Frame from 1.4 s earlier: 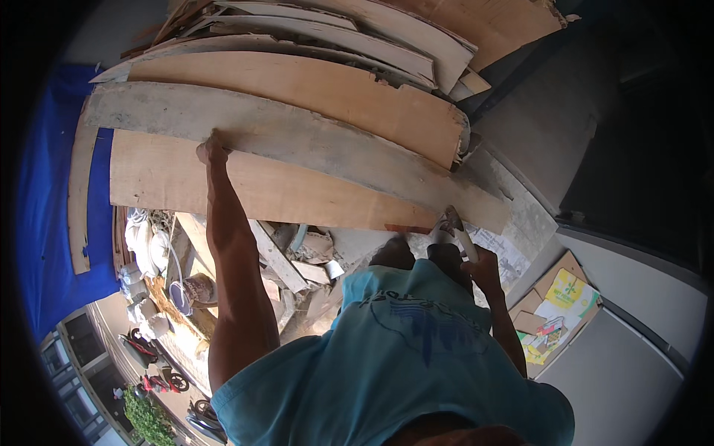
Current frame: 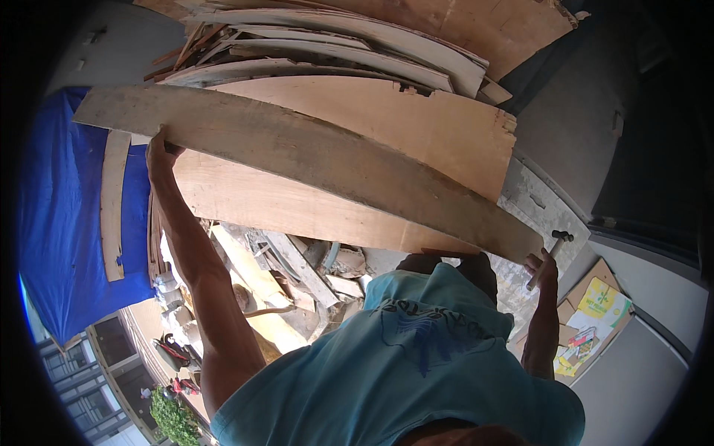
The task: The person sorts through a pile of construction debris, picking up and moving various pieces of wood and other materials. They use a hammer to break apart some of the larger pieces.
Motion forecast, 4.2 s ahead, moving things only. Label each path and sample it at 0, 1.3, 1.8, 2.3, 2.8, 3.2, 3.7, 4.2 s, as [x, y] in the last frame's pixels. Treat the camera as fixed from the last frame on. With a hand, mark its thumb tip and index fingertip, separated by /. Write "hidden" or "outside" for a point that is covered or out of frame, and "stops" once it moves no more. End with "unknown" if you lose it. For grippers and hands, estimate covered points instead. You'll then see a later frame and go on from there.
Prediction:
hammer with pale handle: [549, 256] [541, 259] [544, 259] [549, 266] [582, 297] [588, 275] [604, 274] [561, 258]
long grey weathered plywood strip: [318, 154] [285, 122] [304, 121] [304, 145] [304, 126] [359, 98] [341, 97] [310, 86]
left hand: [163, 124]/[171, 125] [143, 96]/[152, 98] [117, 95]/[124, 94] [103, 101]/[108, 103] [185, 74]/[185, 77] [249, 83]/[250, 85] [351, 102]/[347, 94] [309, 75]/[313, 77]
right hand: [546, 251]/[541, 250] [536, 257]/[536, 256] [537, 254]/[535, 258] [540, 271]/[538, 269] [568, 304]/[566, 304] [575, 300]/[574, 302] [581, 286]/[576, 288] [564, 270]/[551, 271]

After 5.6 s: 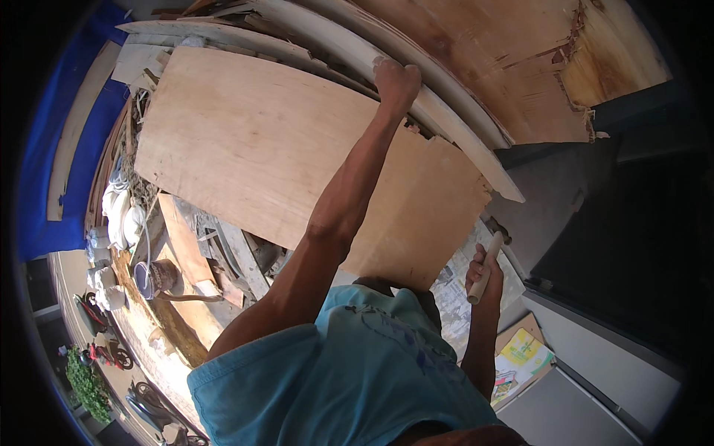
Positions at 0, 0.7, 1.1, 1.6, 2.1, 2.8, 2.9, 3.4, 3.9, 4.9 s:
hammer with pale handle: [489, 262] [476, 288] [464, 287] [458, 268] [450, 273] [456, 267] [457, 268] [468, 277] [486, 287] [496, 288]
long grey weathered plywood strip: [368, 61] [377, 73] [378, 83] [358, 82] stops
wide tan plywood sheet: [307, 167] [307, 167] [307, 167] [307, 167] [298, 162] [291, 150] [291, 154] [295, 165] [319, 194] [352, 146]
left hand: [407, 72]/[401, 75] [404, 85]/[398, 90] [389, 101]/[385, 100] [294, 228]/[271, 231] [268, 227]/[272, 233] [261, 192]/[264, 187] [258, 191]/[262, 187] [263, 202]/[262, 188] [261, 239]/[247, 210] [254, 86]/[255, 85]
right hand: [493, 254]/[480, 245] [470, 300]/[461, 288] [457, 293]/[452, 284] [449, 271]/[444, 267] [440, 274]/[439, 272] [445, 268]/[441, 266] [446, 267]/[440, 264] [460, 278]/[454, 275] [480, 292]/[471, 282] [501, 277]/[487, 267]

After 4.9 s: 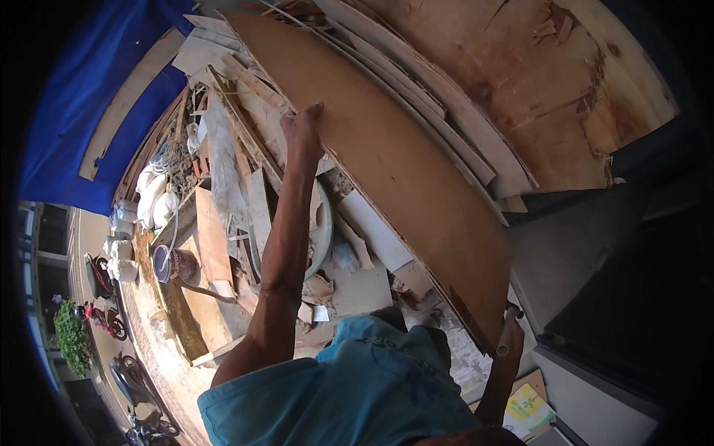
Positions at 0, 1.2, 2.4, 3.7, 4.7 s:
hammer with pale handle: [508, 329] [615, 300] [628, 250] [557, 71] [533, 48]
wide tan plywood sheet: [396, 173] [480, 132] [461, 118] [423, 75] [415, 74]
left hand: [318, 104]/[319, 103] outside/[387, 6] [376, 22]/[369, 21] outside/[401, 3] outside
right hand: [514, 318]/[502, 308] [600, 287]/[627, 259] [606, 225]/[616, 215] [510, 63]/[517, 60] [495, 50]/[503, 42]

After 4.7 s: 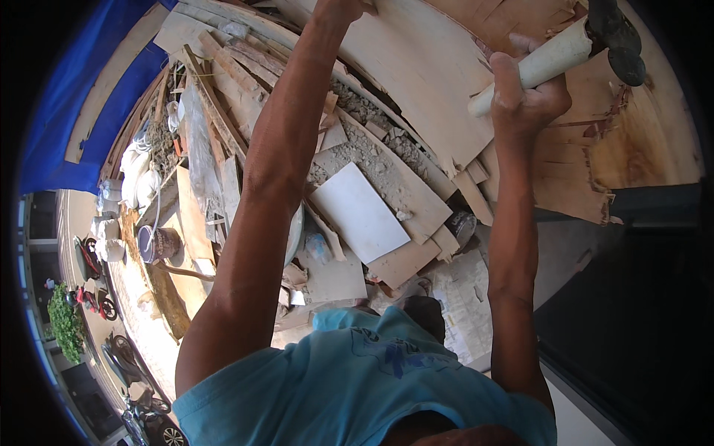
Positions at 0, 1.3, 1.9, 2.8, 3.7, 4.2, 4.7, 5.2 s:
hammer with pale handle: [552, 61] [536, 223] [435, 280] [405, 231] [435, 274] [457, 309] [476, 278] [507, 209]
wide tan plywood sheet: [407, 61] [417, 134] [441, 129] [445, 127] [430, 121] [338, 70] [326, 63] [343, 43]
left hand: outside [427, 57]/[434, 52] [458, 37]/[460, 41] [439, 43]/[446, 43] [430, 53]/[440, 46] [378, 92]/[337, 74] [373, 99]/[367, 77] [422, 62]/[407, 58]
right hand: [501, 55]/[514, 45] [492, 223]/[502, 200] [427, 275]/[425, 272] [407, 249]/[414, 235] [427, 280]/[428, 276] [443, 322]/[451, 314] [452, 294]/[459, 280] [474, 217]/[487, 179]

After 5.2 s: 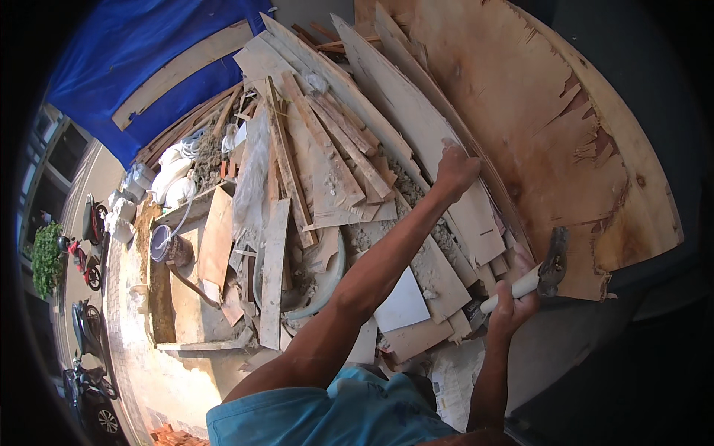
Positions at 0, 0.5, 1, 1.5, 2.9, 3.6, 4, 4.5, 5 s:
hammer with pale handle: [530, 281] [515, 355] [540, 368] [546, 171] [552, 163] [536, 152] [535, 163] [520, 125] [511, 117]
wide tan plywood sheet: [418, 134] [448, 131] [456, 126] [439, 123] [484, 177] [468, 149] [461, 143] [457, 135] [464, 136]
left hand: [476, 164]/[463, 157] [517, 141]/[514, 138] [517, 128]/[497, 128] [504, 124]/[481, 123] [479, 232]/[466, 238] [517, 247]/[504, 214] [513, 251]/[501, 219] [506, 226]/[491, 192] [498, 212]/[482, 182]
right hand: [505, 287]/[518, 259] [489, 369]/[501, 349] [520, 363]/[526, 358] [545, 180]/[559, 153] [536, 144]/[536, 142] [533, 145]/[534, 144] [532, 164]/[534, 154] [517, 123]/[517, 120] [502, 108]/[502, 108]

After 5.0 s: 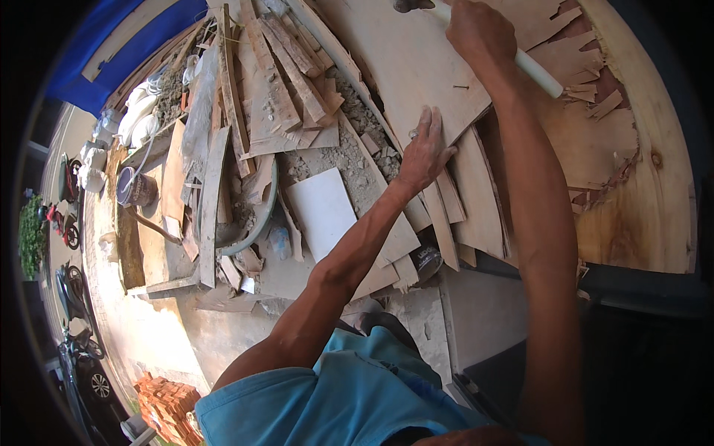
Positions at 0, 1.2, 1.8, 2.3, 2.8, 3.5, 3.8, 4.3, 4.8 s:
hammer with pale handle: [480, 33] [446, 42] [510, 53] [525, 59] [505, 57] [512, 65] [524, 71] [523, 67] [531, 73]
wide tan plywood sheet: [413, 50] [364, 42] [399, 51] [403, 44] [400, 40] [398, 45] [412, 46] [407, 60] [425, 66]
short narrow dusty plank: [212, 206] [212, 206] [212, 206] [212, 206] [212, 206] [212, 206] [212, 206] [212, 206] [198, 197]
left hand: [454, 149]/[435, 109] [257, 318]/[258, 315] [245, 345]/[247, 343] [240, 327]/[242, 324] [241, 367]/[243, 367] [236, 342]/[238, 341] [232, 317]/[217, 311] [237, 268]/[206, 254] [214, 292]/[203, 271]
right hand: [468, 20]/[468, 21] [427, 31]/[429, 17] [501, 43]/[495, 33] [509, 49]/[506, 42] [492, 54]/[486, 43] [517, 58]/[495, 37] [536, 66]/[509, 42] [516, 65]/[504, 50] [533, 66]/[512, 49]

